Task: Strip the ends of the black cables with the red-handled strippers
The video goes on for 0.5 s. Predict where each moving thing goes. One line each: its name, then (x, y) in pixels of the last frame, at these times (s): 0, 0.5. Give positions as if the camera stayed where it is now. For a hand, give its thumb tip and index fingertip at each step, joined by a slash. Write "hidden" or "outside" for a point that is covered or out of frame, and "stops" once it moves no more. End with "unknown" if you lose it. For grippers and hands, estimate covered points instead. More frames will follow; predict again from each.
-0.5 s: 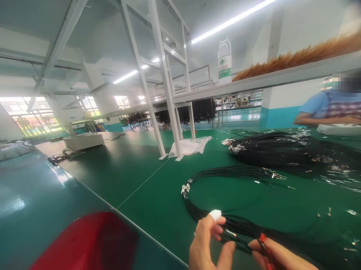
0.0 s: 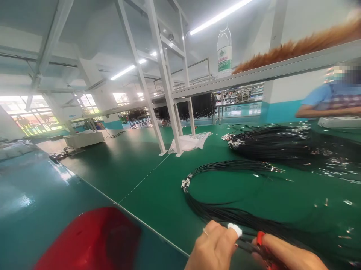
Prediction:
black cable: (240, 240) outside
left hand: (228, 244)/(237, 242) outside/(249, 246)

